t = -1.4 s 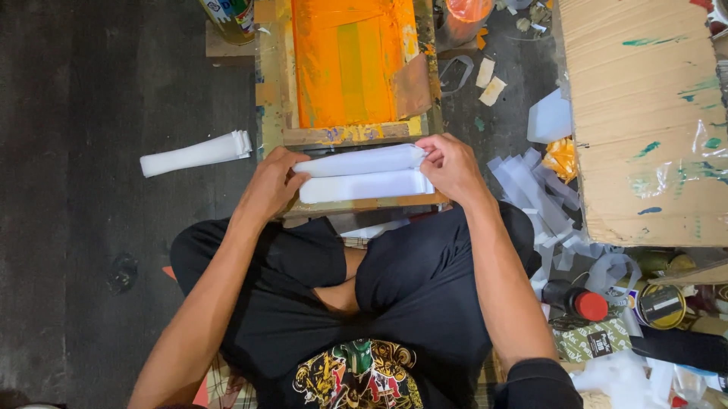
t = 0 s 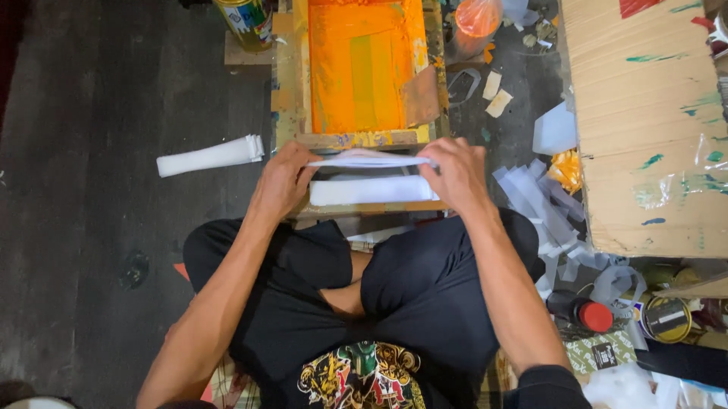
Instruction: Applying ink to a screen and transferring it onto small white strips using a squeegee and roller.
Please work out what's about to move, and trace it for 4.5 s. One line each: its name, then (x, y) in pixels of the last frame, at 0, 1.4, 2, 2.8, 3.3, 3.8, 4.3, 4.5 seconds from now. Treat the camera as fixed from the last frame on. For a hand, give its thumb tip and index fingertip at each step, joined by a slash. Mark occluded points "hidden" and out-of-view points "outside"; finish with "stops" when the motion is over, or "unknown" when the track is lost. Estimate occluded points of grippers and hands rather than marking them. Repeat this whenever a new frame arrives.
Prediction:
wooden squeegee: (421, 97) (421, 97) (421, 97) (421, 97) (416, 71) (360, 32) (369, 112) (378, 116)
stack of white strips: (367, 160) (369, 192) (377, 188) stops
left hand: (315, 164)/(321, 161) (331, 207)/(334, 179) (318, 215)/(308, 172) (309, 160)/(297, 143) (308, 80)/(304, 88) (302, 72)/(301, 82) (315, 93)/(305, 99) (320, 105)/(308, 106)
right hand: (422, 167)/(419, 160) (410, 204)/(407, 180) (447, 179)/(447, 164) (458, 156)/(454, 146) (421, 84)/(433, 89) (371, 54)/(365, 39) (380, 130)/(374, 115) (386, 131)/(383, 108)

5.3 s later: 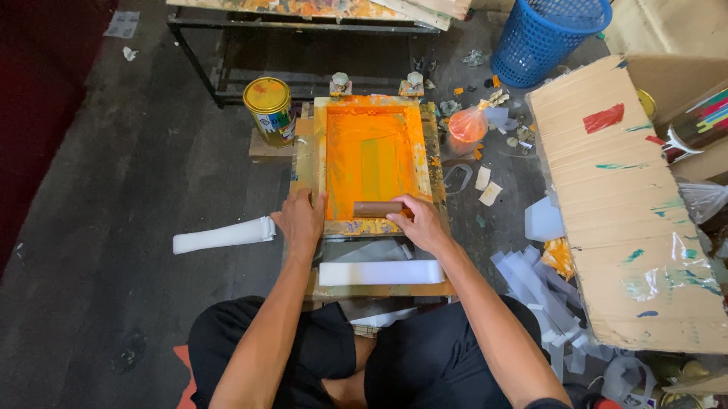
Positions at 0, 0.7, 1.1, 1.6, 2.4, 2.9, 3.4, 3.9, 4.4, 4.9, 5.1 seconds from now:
wooden squeegee: (379, 209) (362, 148) (366, 212) (366, 210) (365, 193) (368, 217) (366, 146) (368, 209) (365, 212) (366, 160) (372, 199)
left hand: (324, 191)/(311, 193) (312, 159)/(302, 167) (313, 169)/(303, 176) (317, 179)/(305, 185) (310, 179)/(303, 186) (311, 182)/(305, 186) (313, 178)/(304, 185) (314, 180)/(305, 185) (311, 182)/(304, 187) (314, 178)/(305, 185) (320, 182)/(308, 188)
right hand: (390, 216)/(390, 204) (378, 158)/(369, 148) (385, 217)/(375, 211) (379, 220)/(369, 210) (379, 199)/(369, 190) (377, 225)/(375, 219) (376, 155)/(366, 142) (377, 219)/(371, 206) (377, 222)/(371, 211) (373, 172)/(366, 158) (380, 209)/(370, 196)

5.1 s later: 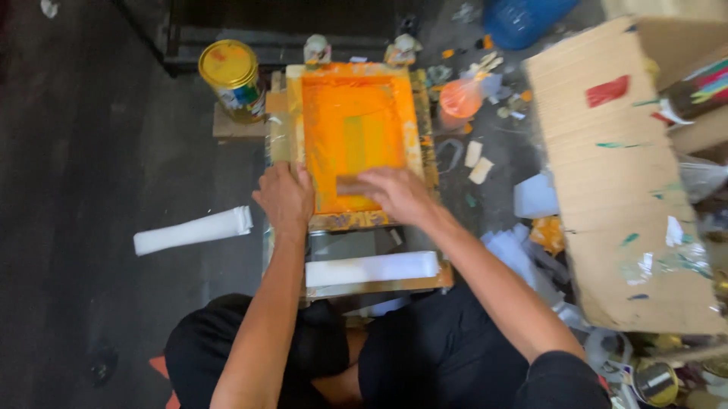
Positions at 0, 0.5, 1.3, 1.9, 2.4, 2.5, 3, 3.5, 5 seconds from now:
wooden squeegee: (362, 185) (366, 200) (360, 167) (368, 204) (354, 127) (354, 140) (367, 204) (365, 154) (360, 123)
right hand: (370, 193)/(359, 179) (374, 211)/(365, 199) (369, 173)/(357, 162) (377, 210)/(366, 203) (359, 135)/(351, 121) (360, 148)/(352, 135) (374, 213)/(367, 205) (375, 164)/(369, 153) (365, 132)/(359, 117)

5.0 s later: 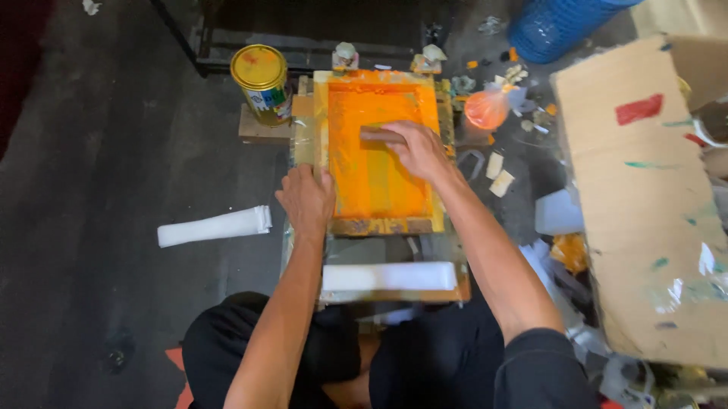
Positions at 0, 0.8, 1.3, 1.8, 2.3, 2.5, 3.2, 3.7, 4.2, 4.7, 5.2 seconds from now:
wooden squeegee: (384, 135) (390, 224) (390, 147) (385, 185) (392, 221) (394, 201) (388, 159) (396, 219) (394, 152) (389, 168) (397, 217)
left hand: (323, 168)/(315, 175) (324, 174)/(315, 179) (325, 170)/(314, 175) (327, 167)/(313, 172) (326, 173)/(314, 176) (326, 173)/(315, 175) (331, 160)/(316, 166) (329, 169)/(317, 172) (338, 167)/(318, 172) stops
right hand: (389, 144)/(383, 129) (397, 230)/(388, 219) (397, 155)/(391, 138) (393, 194)/(386, 179) (397, 228)/(390, 216) (404, 211)/(397, 201) (395, 167)/(386, 155) (400, 226)/(391, 211) (402, 161)/(394, 146) (398, 179)/(389, 163) (403, 222)/(395, 212)

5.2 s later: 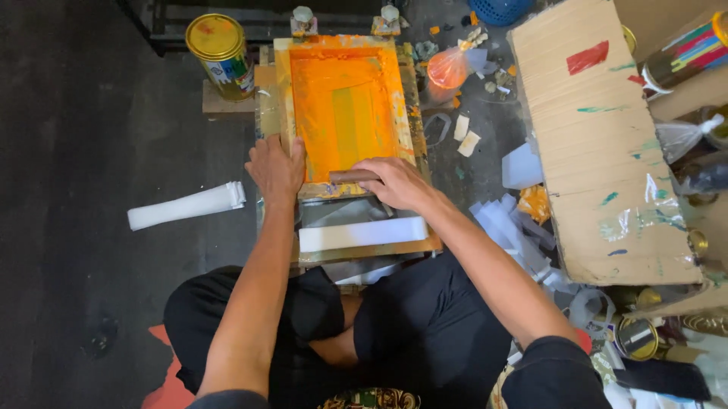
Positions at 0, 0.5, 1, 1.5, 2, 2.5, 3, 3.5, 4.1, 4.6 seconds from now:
wooden squeegee: (356, 176) (400, 136) (398, 114) stops
orange-inked wooden screen frame: (344, 116) (344, 116) (344, 115) (336, 120) (345, 94) (350, 73) (342, 92) (338, 107) (330, 103) (330, 103)
translucent white strip: hidden hidden hidden hidden (349, 161) (343, 152) (360, 181) (333, 147) (124, 179) (94, 159)
left hand: (299, 138)/(281, 141) (297, 139)/(274, 138) (405, 169)/(400, 156) (319, 190)/(277, 148) (283, 136)/(262, 126) (281, 91)/(257, 89) (293, 149)/(265, 150) (278, 187)/(262, 166) (106, 169)/(119, 164) (55, 162)/(53, 158)
right hand: (363, 181)/(355, 174) (392, 145)/(413, 134) (438, 175)/(451, 157) (393, 171)/(396, 154) (378, 197)/(374, 189) (361, 197)/(358, 194) (408, 167)/(407, 162) (379, 140)/(380, 134) (176, 216)/(173, 211) (161, 175)/(161, 165)

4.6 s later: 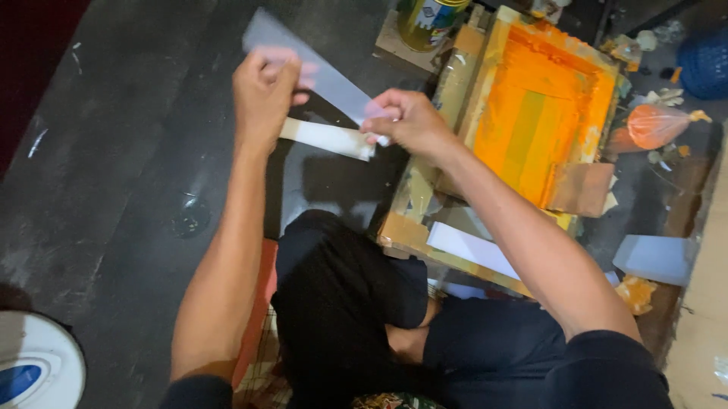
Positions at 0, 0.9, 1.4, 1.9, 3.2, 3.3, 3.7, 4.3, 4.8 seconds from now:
translucent white strip: (317, 76) (324, 137) (335, 141) stops
translucent white strip: hidden hidden hidden hidden (551, 287) (548, 285) (537, 289) (536, 288) (551, 289)
left hand: (296, 65)/(294, 59) (287, 123)/(263, 99) (461, 225)/(460, 223) (466, 247)/(468, 233) (577, 296)/(577, 298) (549, 284)/(550, 288) (506, 273)/(504, 282) (496, 263)/(497, 273) (532, 302)/(537, 261)
right hand: (367, 126)/(368, 114) (381, 119)/(380, 112) (533, 240)/(528, 228) (529, 268)/(528, 258) (592, 294)/(587, 279) (611, 292)/(604, 277) (611, 308)/(627, 270) (594, 309)/(566, 294) (581, 299)/(593, 264)

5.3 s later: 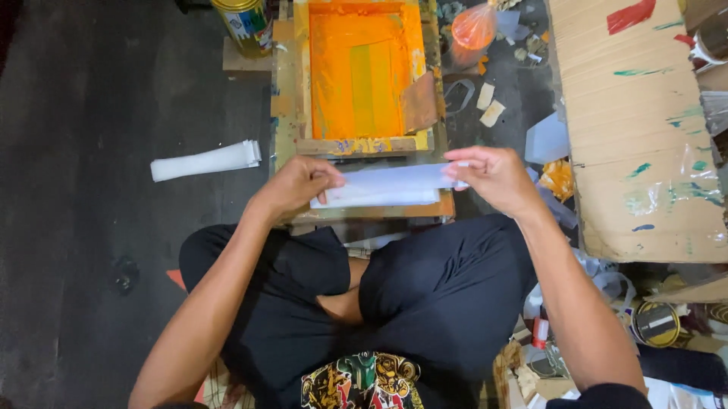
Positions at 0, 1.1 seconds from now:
orange-inked wooden screen frame: (361, 70) (372, 7)
translucent white strip: (398, 178) (386, 112)
left hand: (335, 183)/(343, 180) (290, 42)/(283, 45)
right hand: (453, 173)/(448, 155) (435, 154)/(428, 130)

